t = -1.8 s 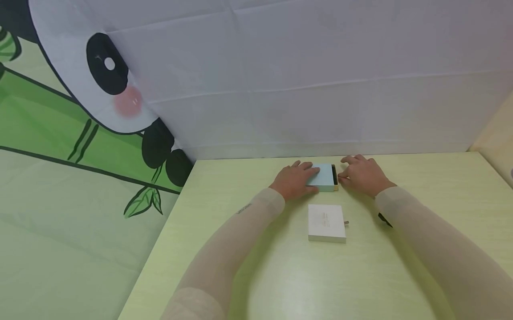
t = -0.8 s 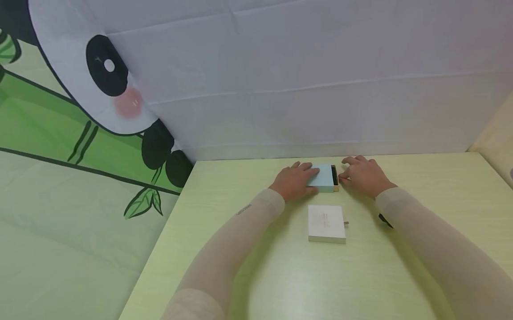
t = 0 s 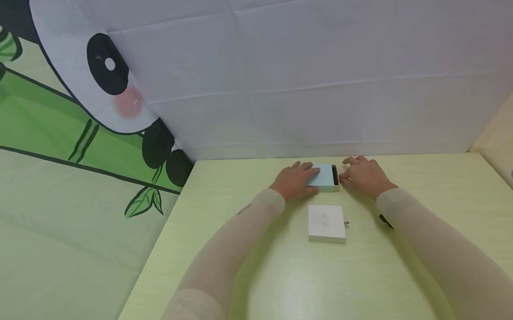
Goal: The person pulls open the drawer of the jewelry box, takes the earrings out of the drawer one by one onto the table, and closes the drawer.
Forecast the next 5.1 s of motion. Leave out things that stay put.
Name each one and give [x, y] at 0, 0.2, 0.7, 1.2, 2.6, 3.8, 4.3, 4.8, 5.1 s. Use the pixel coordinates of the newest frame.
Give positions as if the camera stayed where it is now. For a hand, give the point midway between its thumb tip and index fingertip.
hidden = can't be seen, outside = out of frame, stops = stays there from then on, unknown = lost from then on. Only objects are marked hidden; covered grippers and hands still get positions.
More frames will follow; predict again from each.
right hand: [332, 179] [333, 178] [336, 180] [337, 181] [341, 179] [345, 178] stops

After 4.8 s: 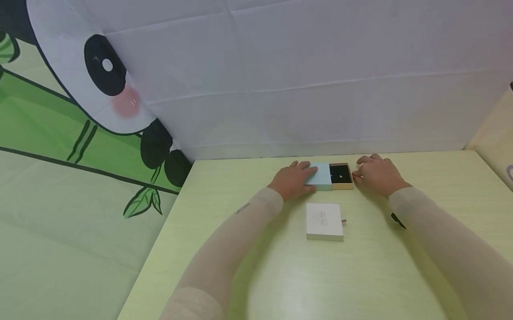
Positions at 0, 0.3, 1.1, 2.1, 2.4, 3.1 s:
drawer of the light blue jewelry box: [341, 176] [341, 177] [343, 180] [344, 169] [344, 165] [340, 163]
right hand: [346, 177] [346, 178] [350, 180] [352, 170] [352, 165] [347, 163]

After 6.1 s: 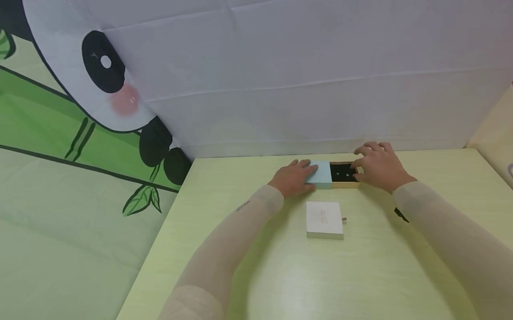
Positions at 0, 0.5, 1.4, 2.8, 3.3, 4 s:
right hand: [346, 174] [344, 183] stops

